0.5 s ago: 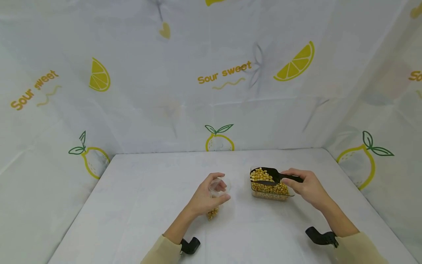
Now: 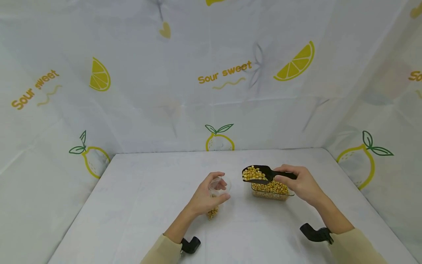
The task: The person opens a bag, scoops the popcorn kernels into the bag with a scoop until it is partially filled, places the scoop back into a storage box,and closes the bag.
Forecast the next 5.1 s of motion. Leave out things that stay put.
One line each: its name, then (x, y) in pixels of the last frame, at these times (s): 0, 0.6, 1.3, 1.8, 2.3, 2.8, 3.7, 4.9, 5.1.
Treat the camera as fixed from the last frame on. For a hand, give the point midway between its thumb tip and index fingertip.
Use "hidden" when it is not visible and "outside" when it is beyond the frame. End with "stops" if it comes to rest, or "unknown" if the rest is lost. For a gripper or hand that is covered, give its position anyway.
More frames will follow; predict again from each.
black plastic scoop: (262, 174) (254, 175) (244, 178) (240, 181) (238, 183) (236, 183) (235, 184) (246, 180) (251, 179)
right hand: (279, 176) (268, 176) (259, 180) (256, 183) (252, 185) (249, 185) (248, 187) (261, 183) (266, 183)

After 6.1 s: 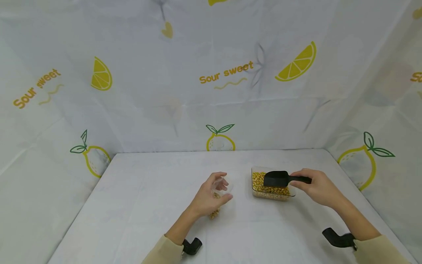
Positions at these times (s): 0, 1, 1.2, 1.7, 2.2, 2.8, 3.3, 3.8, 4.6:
black plastic scoop: (281, 179) (291, 177) (290, 177) (283, 178) (280, 179) (278, 178) (276, 179) stops
right hand: (295, 181) (305, 178) (304, 177) (295, 179) (291, 179) (289, 179) (286, 179) (281, 181) (285, 180)

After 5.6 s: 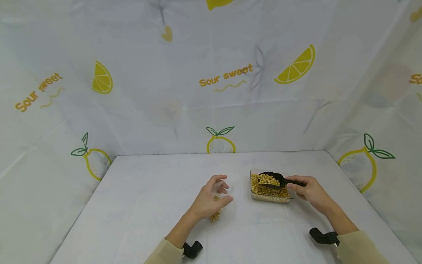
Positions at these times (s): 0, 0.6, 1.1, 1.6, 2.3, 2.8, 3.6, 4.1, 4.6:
black plastic scoop: (276, 180) (277, 178) (273, 178) (267, 179) (258, 180) (251, 180) (244, 182) (241, 184) (237, 184)
right hand: (292, 184) (292, 181) (288, 180) (283, 181) (273, 181) (267, 180) (259, 182) (255, 184) (251, 185)

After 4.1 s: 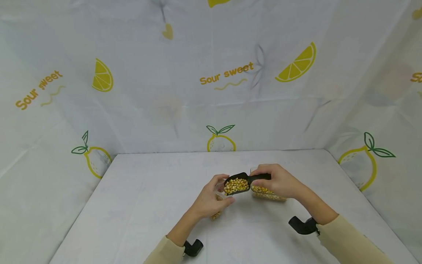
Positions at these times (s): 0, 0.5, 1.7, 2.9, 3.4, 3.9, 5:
black plastic scoop: (241, 183) (237, 183) (240, 181) (266, 176) (276, 176) (288, 181) (289, 184)
right hand: (255, 182) (251, 183) (254, 184) (282, 176) (291, 175) (301, 180) (302, 184)

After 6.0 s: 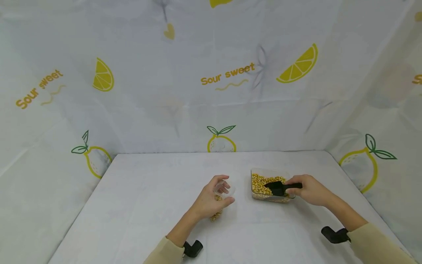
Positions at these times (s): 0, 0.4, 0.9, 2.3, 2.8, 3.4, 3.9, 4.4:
black plastic scoop: (280, 188) (278, 188) (273, 188) (274, 184) (276, 183) (275, 179) (271, 178) (264, 176)
right hand: (290, 190) (289, 189) (283, 191) (288, 185) (290, 185) (290, 182) (287, 180) (280, 179)

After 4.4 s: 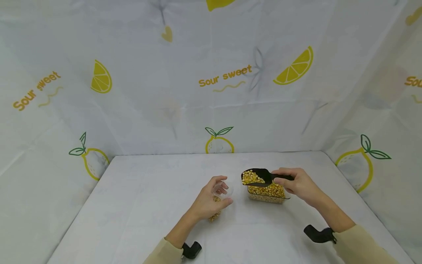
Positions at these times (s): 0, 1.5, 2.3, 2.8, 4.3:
black plastic scoop: (262, 177) (242, 185) (239, 184) (237, 185) (235, 185)
right hand: (278, 179) (256, 185) (253, 184) (251, 185) (250, 186)

